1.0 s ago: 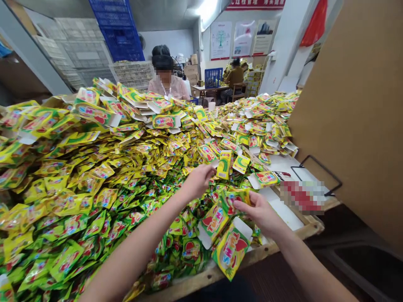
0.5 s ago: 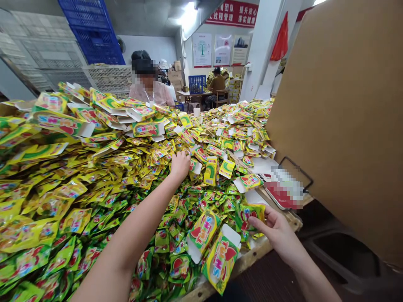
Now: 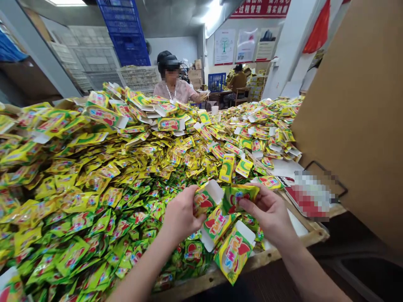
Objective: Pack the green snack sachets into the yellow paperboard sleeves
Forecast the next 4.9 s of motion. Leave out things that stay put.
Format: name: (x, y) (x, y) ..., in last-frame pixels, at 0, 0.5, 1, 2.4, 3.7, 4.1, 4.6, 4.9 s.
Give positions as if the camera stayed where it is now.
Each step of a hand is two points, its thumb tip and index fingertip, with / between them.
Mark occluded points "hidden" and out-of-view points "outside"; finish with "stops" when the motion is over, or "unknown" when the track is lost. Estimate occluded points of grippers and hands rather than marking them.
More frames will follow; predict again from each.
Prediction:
yellow paperboard sleeve: (205, 200) (195, 210) (193, 215) (188, 214) (191, 207) (192, 212) (200, 214) (251, 110)
bunch of green and yellow sachets: (239, 198) (212, 195) (205, 197) (189, 201) hidden hidden hidden hidden
left hand: (201, 209)/(199, 190) (199, 217)/(192, 200) (198, 218)/(190, 203) (194, 216)/(184, 201) (189, 210)/(186, 200) (187, 211)/(187, 205) (191, 211)/(194, 203) (167, 197)/(158, 185)
right hand: (238, 200)/(239, 191) (215, 198)/(215, 192) (205, 200)/(204, 202) (191, 202)/(190, 197) (193, 209)/(192, 210) (195, 217)/(193, 221) (203, 216)/(206, 210) (253, 121)/(246, 135)

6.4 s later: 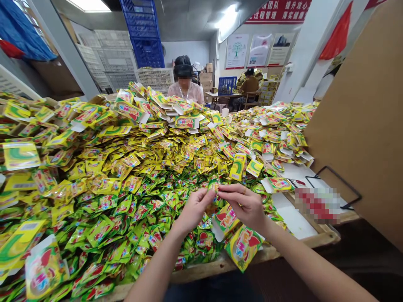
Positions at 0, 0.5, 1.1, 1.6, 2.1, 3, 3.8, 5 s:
yellow paperboard sleeve: hidden hidden hidden hidden (236, 159) (207, 199) (205, 202) (204, 202)
bunch of green and yellow sachets: (213, 192) (213, 192) (205, 199) (245, 199) (268, 203) (224, 186) (210, 188) hidden
left hand: (214, 190)/(213, 203) (212, 197)/(213, 206) (203, 195)/(199, 191) (228, 183)/(226, 180) (231, 167)/(229, 158) (215, 206)/(206, 189) (208, 206)/(201, 189) (207, 209)/(202, 192)
right hand: (228, 196)/(217, 196) (216, 193)/(215, 194) (208, 193)/(210, 192) (245, 198)/(243, 195) (267, 203)/(264, 200) (227, 187)/(221, 185) (208, 193)/(203, 193) (206, 195)/(216, 209)

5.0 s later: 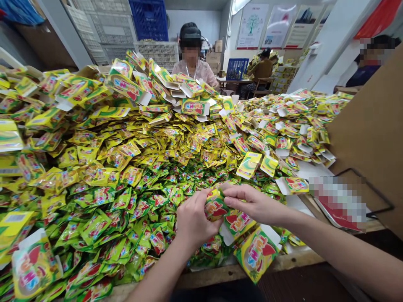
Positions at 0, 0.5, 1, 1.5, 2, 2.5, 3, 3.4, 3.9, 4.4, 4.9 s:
yellow paperboard sleeve: (215, 206) (219, 208) (222, 196) (307, 118) hidden hidden hidden hidden hidden hidden hidden
yellow paperboard sleeve: (249, 164) (249, 164) (249, 164) (249, 164) (249, 164) (249, 164) (249, 164) (249, 161) (231, 194) (217, 194) (218, 201)
bunch of green and yellow sachets: hidden hidden hidden hidden (216, 168) (224, 180) (239, 197) (299, 222) (250, 198) (251, 192) (236, 196)
left hand: (217, 212)/(212, 192) (222, 217)/(214, 192) (218, 203)/(212, 188) (206, 202)/(199, 184) (206, 162)/(214, 153) (222, 174)/(216, 178) (241, 194)/(232, 200) (250, 175)/(247, 161) (239, 191)/(237, 190) (217, 202)/(213, 185) (218, 205)/(214, 192)
right hand: (220, 199)/(231, 216) (213, 222)/(214, 226) (228, 204)/(220, 205) (315, 122)/(333, 116) (224, 177)/(216, 175) (232, 177)/(228, 174) (248, 199)/(242, 195) (298, 219)/(296, 210) (254, 205)/(249, 201) (251, 194)/(252, 186) (235, 200)/(232, 199)

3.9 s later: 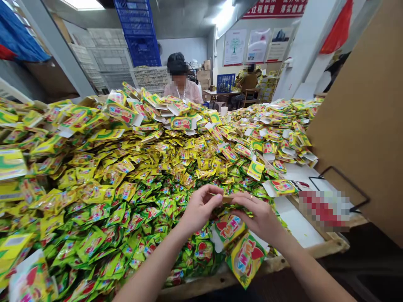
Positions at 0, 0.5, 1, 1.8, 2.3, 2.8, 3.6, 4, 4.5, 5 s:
yellow paperboard sleeve: (217, 200) (205, 201) (202, 207) (205, 208) (201, 208) (207, 212) (210, 212) (209, 207) (218, 215) (268, 138)
bunch of green and yellow sachets: (232, 201) (227, 195) (217, 200) (211, 198) (207, 195) (213, 198) hidden hidden hidden hidden
left hand: (220, 196)/(220, 195) (205, 209)/(200, 192) (204, 211)/(200, 199) (205, 214)/(199, 200) (203, 212)/(199, 201) (205, 220)/(203, 202) (206, 223)/(208, 204) (213, 219)/(198, 188) (217, 211)/(210, 204) (210, 204)/(204, 185)
right hand: (235, 207)/(231, 204) (226, 197)/(229, 190) (216, 204)/(215, 204) (205, 208)/(212, 208) (204, 202)/(202, 189) (210, 209)/(206, 206) (209, 218)/(210, 210) (212, 216)/(226, 209) (226, 223)/(230, 210) (270, 144)/(264, 150)

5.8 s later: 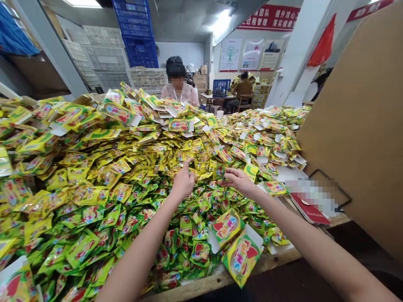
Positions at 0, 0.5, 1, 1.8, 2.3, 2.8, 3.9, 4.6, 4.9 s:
yellow paperboard sleeve: (251, 171) (251, 171) (251, 171) (251, 171) (251, 171) (251, 171) (255, 171) (204, 199) (208, 215)
bunch of green and yellow sachets: (220, 174) (207, 200) (203, 202) (205, 205) (207, 195) (201, 203) (301, 206) (226, 229) (226, 198)
left hand: (193, 174)/(194, 164) (205, 196)/(202, 208) (199, 204)/(199, 215) (198, 204)/(200, 210) (191, 194)/(194, 194) (196, 197)/(188, 199) (249, 174)/(255, 175) (216, 208)/(203, 196) (211, 219)/(205, 201)
right hand: (223, 175)/(224, 177) (210, 197)/(211, 199) (205, 199)/(205, 198) (201, 211)/(202, 207) (213, 185)/(215, 187) (198, 206)/(199, 202) (301, 207)/(297, 202) (226, 238)/(217, 232) (229, 202)/(226, 195)

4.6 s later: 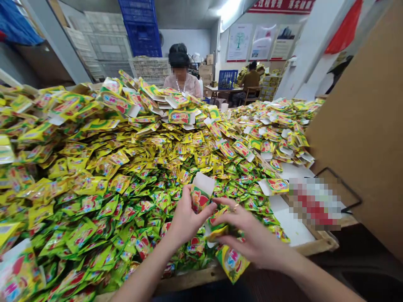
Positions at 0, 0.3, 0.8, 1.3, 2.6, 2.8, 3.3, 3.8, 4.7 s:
yellow paperboard sleeve: (201, 194) (203, 210) (198, 204) (194, 208) (186, 210) (182, 211) (186, 193) (186, 193) (211, 208)
bunch of green and yellow sachets: (222, 225) (222, 194) (218, 186) (210, 197) (191, 199) (186, 197) hidden hidden hidden
left hand: (213, 204)/(200, 191) (207, 214)/(202, 196) (199, 211)/(196, 192) (201, 211)/(196, 196) (193, 216)/(187, 195) (191, 212)/(184, 194) (195, 206)/(182, 184) (191, 205)/(185, 188) (203, 208)/(204, 198)
right hand: (220, 235)/(212, 227) (225, 198)/(223, 191) (213, 193)/(209, 188) (206, 207)/(201, 205) (189, 207)/(184, 196) (186, 200)/(188, 195) (192, 194)/(194, 192) (194, 198)/(193, 197) (215, 208)/(216, 198)

